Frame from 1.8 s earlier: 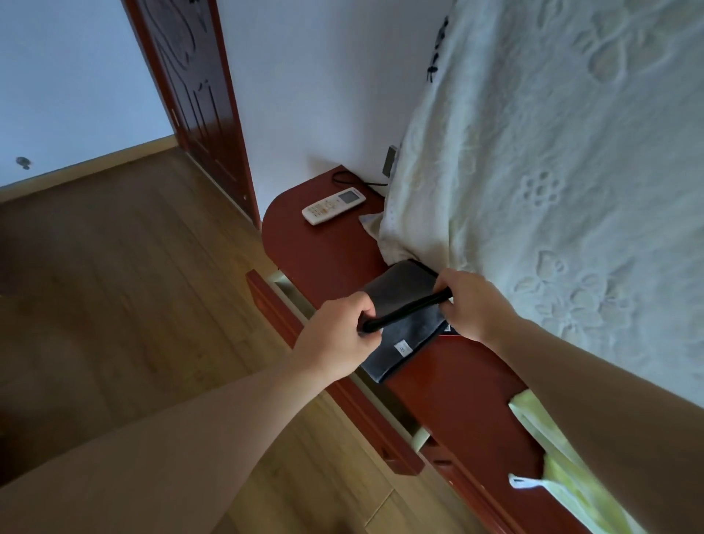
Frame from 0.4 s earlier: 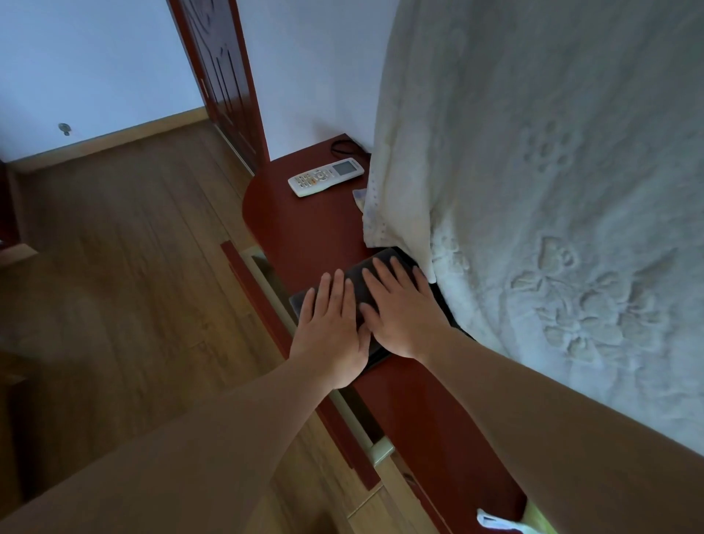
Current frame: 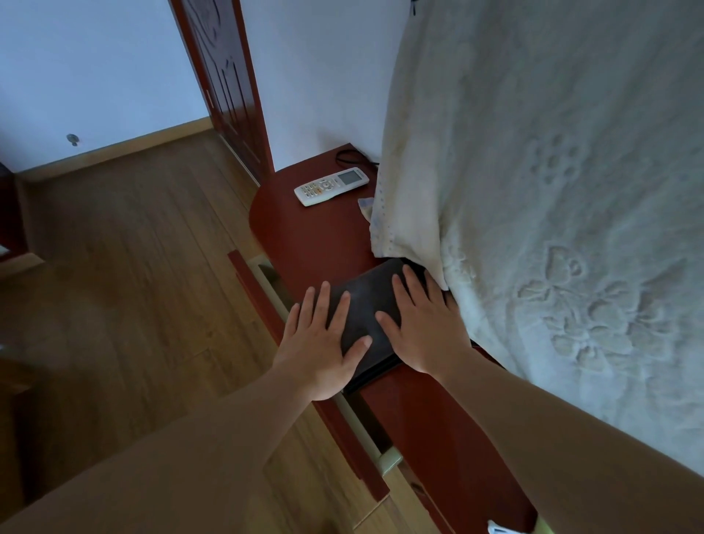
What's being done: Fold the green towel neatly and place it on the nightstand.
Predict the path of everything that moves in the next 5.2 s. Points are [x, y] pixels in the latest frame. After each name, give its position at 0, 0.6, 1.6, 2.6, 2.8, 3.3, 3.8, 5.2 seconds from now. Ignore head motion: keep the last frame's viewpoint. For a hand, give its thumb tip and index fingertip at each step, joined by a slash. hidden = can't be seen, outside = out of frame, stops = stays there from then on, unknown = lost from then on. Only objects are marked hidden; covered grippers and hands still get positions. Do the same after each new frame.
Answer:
grey towel with green inner side and black trim: [368, 314] [371, 323] [329, 287] [224, 115] [63, 21] outside outside hidden
left hand: [365, 334]/[343, 289] [339, 310]/[325, 306] [309, 266]/[328, 257] [154, 40]/[171, 47] outside outside outside unknown
right hand: [381, 309]/[399, 272] [414, 314]/[430, 289] [363, 303]/[392, 286] [281, 72]/[286, 73] outside outside outside unknown

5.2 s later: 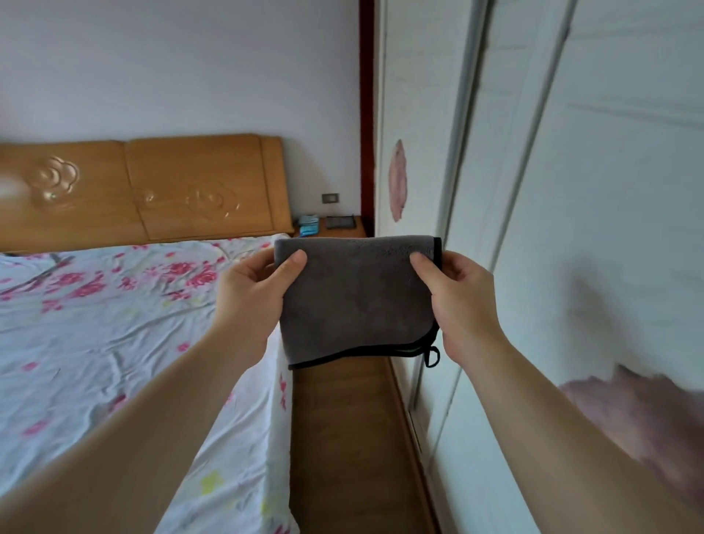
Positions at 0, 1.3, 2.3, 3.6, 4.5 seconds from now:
grey towel with green inner side and black trim: [359, 298] [316, 136] [320, 162] [336, 228] [337, 229]
left hand: [297, 246]/[298, 243] [298, 140]/[298, 139] [309, 165]/[310, 167] [325, 231]/[322, 229] [336, 234]/[335, 232]
right hand: [411, 252]/[410, 251] [337, 139]/[336, 139] [337, 167]/[336, 166] [345, 229]/[351, 225] [340, 233]/[345, 230]

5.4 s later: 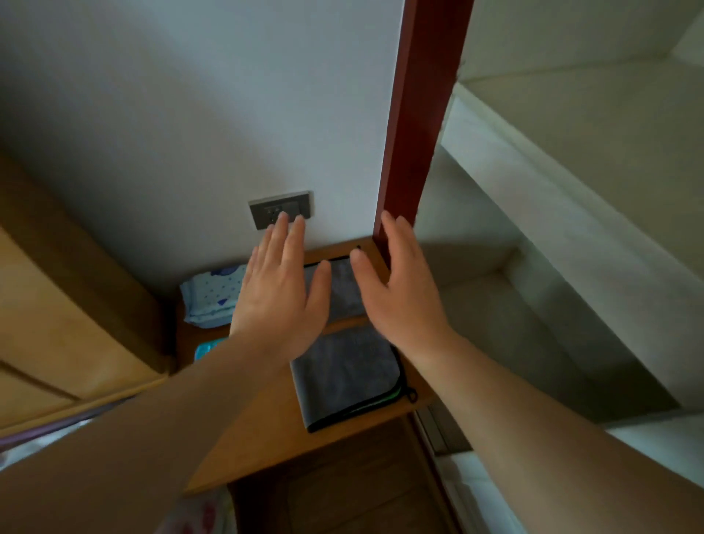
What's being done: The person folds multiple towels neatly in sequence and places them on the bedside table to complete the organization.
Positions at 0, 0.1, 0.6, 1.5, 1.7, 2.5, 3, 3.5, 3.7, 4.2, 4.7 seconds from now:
left hand: [321, 255]/[296, 210] [307, 216]/[285, 180] unknown
right hand: [359, 242]/[388, 201] [368, 199]/[397, 161] unknown

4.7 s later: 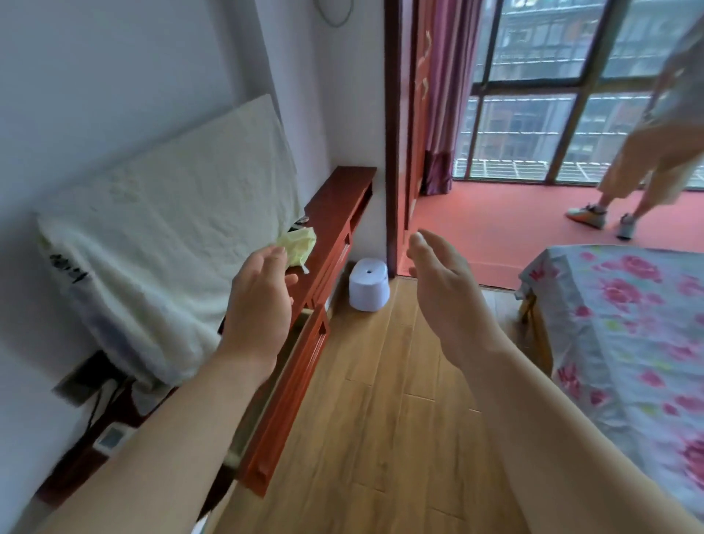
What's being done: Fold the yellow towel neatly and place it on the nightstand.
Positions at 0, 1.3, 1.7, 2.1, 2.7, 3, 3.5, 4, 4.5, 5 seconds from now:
yellow towel with white loop: [297, 246] [297, 246] [297, 246] [297, 246] [289, 247] [292, 246] [289, 203] [295, 141] [294, 133] [315, 122]
left hand: [273, 248]/[284, 243] [258, 195]/[261, 202] [257, 214]/[259, 221] [268, 228]/[264, 236] [285, 256]/[277, 256] [273, 263]/[268, 260] [251, 204]/[253, 210] [264, 123]/[259, 145] [274, 118]/[269, 120] [291, 78]/[294, 73]
right hand: [420, 235]/[418, 226] [310, 174]/[311, 177] [296, 188]/[295, 192] [300, 208]/[296, 207] [304, 233]/[294, 231] [296, 220]/[295, 225] [289, 161]/[290, 168] [288, 86]/[293, 102] [284, 74]/[286, 87] [301, 94]/[298, 91]

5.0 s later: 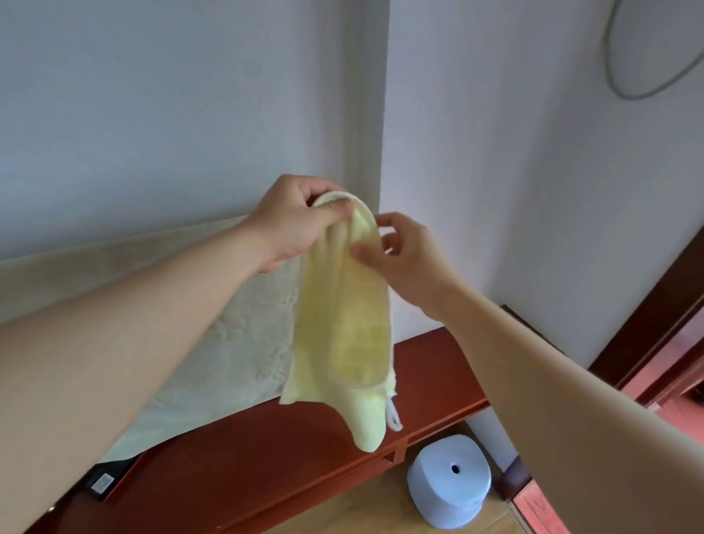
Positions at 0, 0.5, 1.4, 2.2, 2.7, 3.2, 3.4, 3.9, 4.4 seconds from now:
yellow towel with white loop: [344, 314] [399, 272] [491, 261] [498, 229] [510, 296] [502, 370] [497, 389] [474, 387] [455, 388]
left hand: [349, 208]/[354, 203] [373, 171]/[374, 179] [417, 189]/[418, 191] [429, 148]/[429, 151] [432, 278]/[436, 287] [428, 341]/[433, 349] [426, 370]/[429, 376] [413, 353]/[418, 360] [403, 348]/[402, 353]
right hand: [353, 245]/[363, 232] [475, 259]/[476, 274] [551, 186]/[549, 206] [555, 149]/[549, 166] [550, 256]/[552, 270] [543, 316]/[546, 327] [541, 345]/[542, 354] [513, 352]/[517, 365] [492, 352]/[495, 360]

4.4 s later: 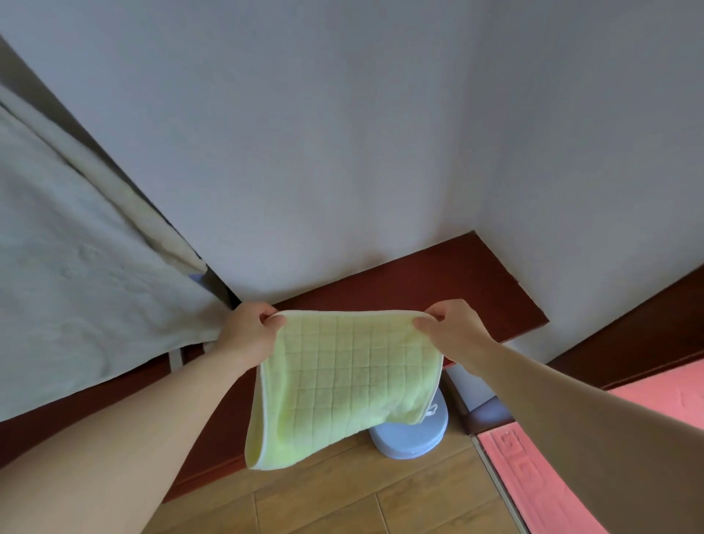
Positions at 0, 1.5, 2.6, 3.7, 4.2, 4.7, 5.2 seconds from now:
yellow towel with white loop: [344, 378] [327, 365] [316, 315] [321, 374] [326, 391] [325, 388] [327, 382]
left hand: [278, 314]/[279, 321] [224, 302]/[227, 319] [172, 288]/[167, 284] [217, 433]/[224, 433] [228, 460]/[247, 443] [253, 351]/[231, 333] [246, 330]/[249, 326]
right hand: [418, 319]/[419, 331] [392, 288]/[417, 292] [417, 236]/[423, 237] [419, 372]/[412, 369] [418, 392]/[389, 374] [381, 313]/[393, 318] [384, 305]/[390, 303]

